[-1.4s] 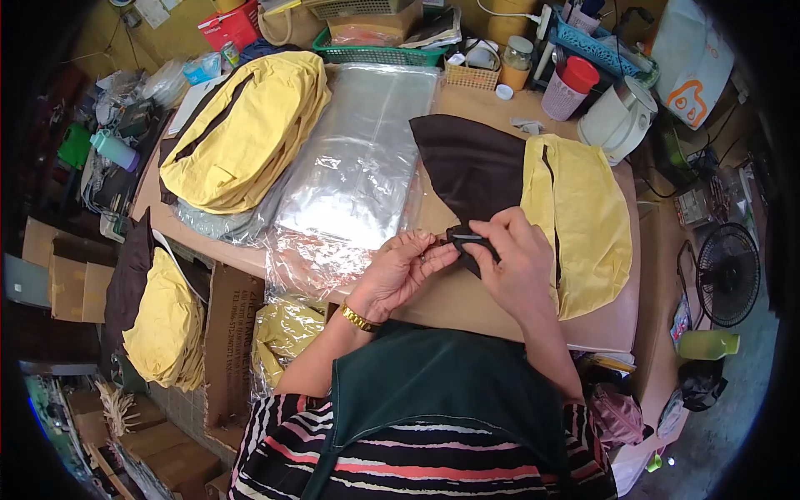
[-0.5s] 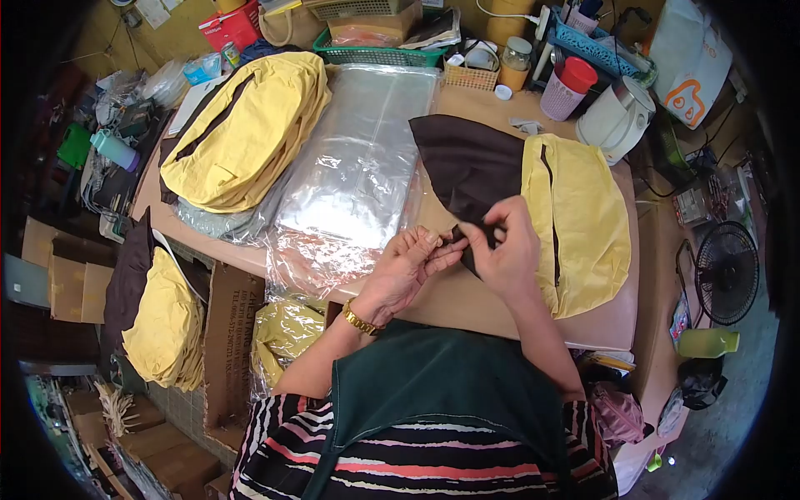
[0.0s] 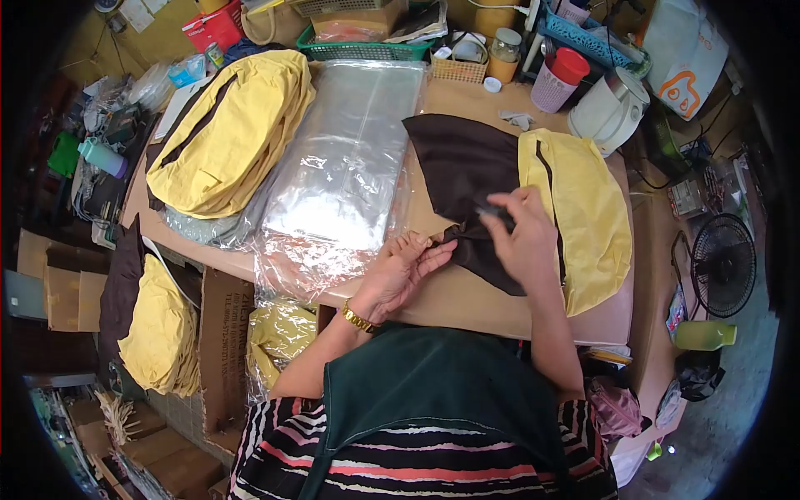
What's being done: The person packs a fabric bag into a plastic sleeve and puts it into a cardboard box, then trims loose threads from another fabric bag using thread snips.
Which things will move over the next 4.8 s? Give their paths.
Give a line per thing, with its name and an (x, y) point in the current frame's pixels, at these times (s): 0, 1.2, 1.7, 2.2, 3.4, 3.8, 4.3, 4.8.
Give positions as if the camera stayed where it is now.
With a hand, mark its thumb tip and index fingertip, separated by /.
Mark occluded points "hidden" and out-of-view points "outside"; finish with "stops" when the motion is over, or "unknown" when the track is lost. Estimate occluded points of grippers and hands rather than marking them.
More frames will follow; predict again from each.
black thread snips: (492, 212) (489, 183) (492, 211) (495, 253) hidden (476, 249) (483, 253) (495, 235)
left hand: (424, 235)/(434, 244) (446, 259)/(434, 262) (438, 253)/(436, 267) (441, 242)/(437, 225) (435, 244)/(445, 240) (439, 245)/(445, 243) (445, 254)/(450, 253) (360, 199)/(351, 185)
right hand: (490, 218)/(498, 198) (487, 187)/(495, 181) (462, 238)/(463, 219) (467, 250)/(475, 258) (485, 228)/(479, 222) (465, 254)/(468, 244) (462, 254)/(469, 249) (493, 240)/(502, 227)

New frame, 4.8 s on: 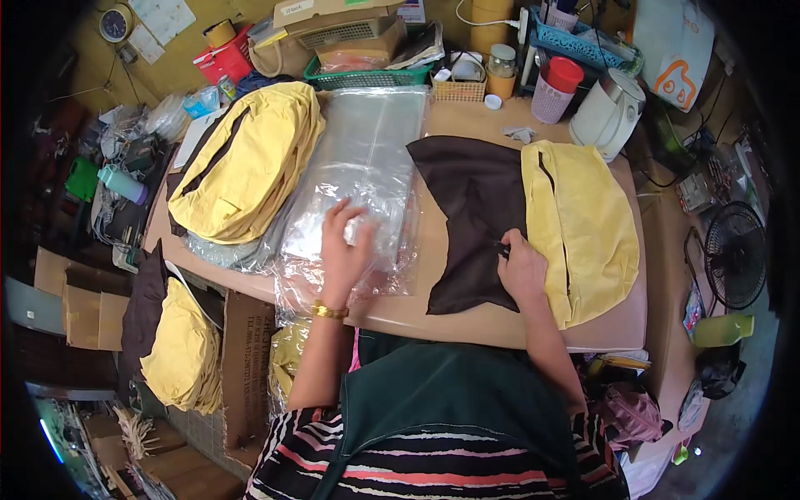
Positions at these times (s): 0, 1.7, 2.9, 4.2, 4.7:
yellow and dark brown fabric bag: (528, 225) hidden (407, 194) (416, 221) (463, 156)
black thread snips: (502, 249) hidden (571, 183) stops

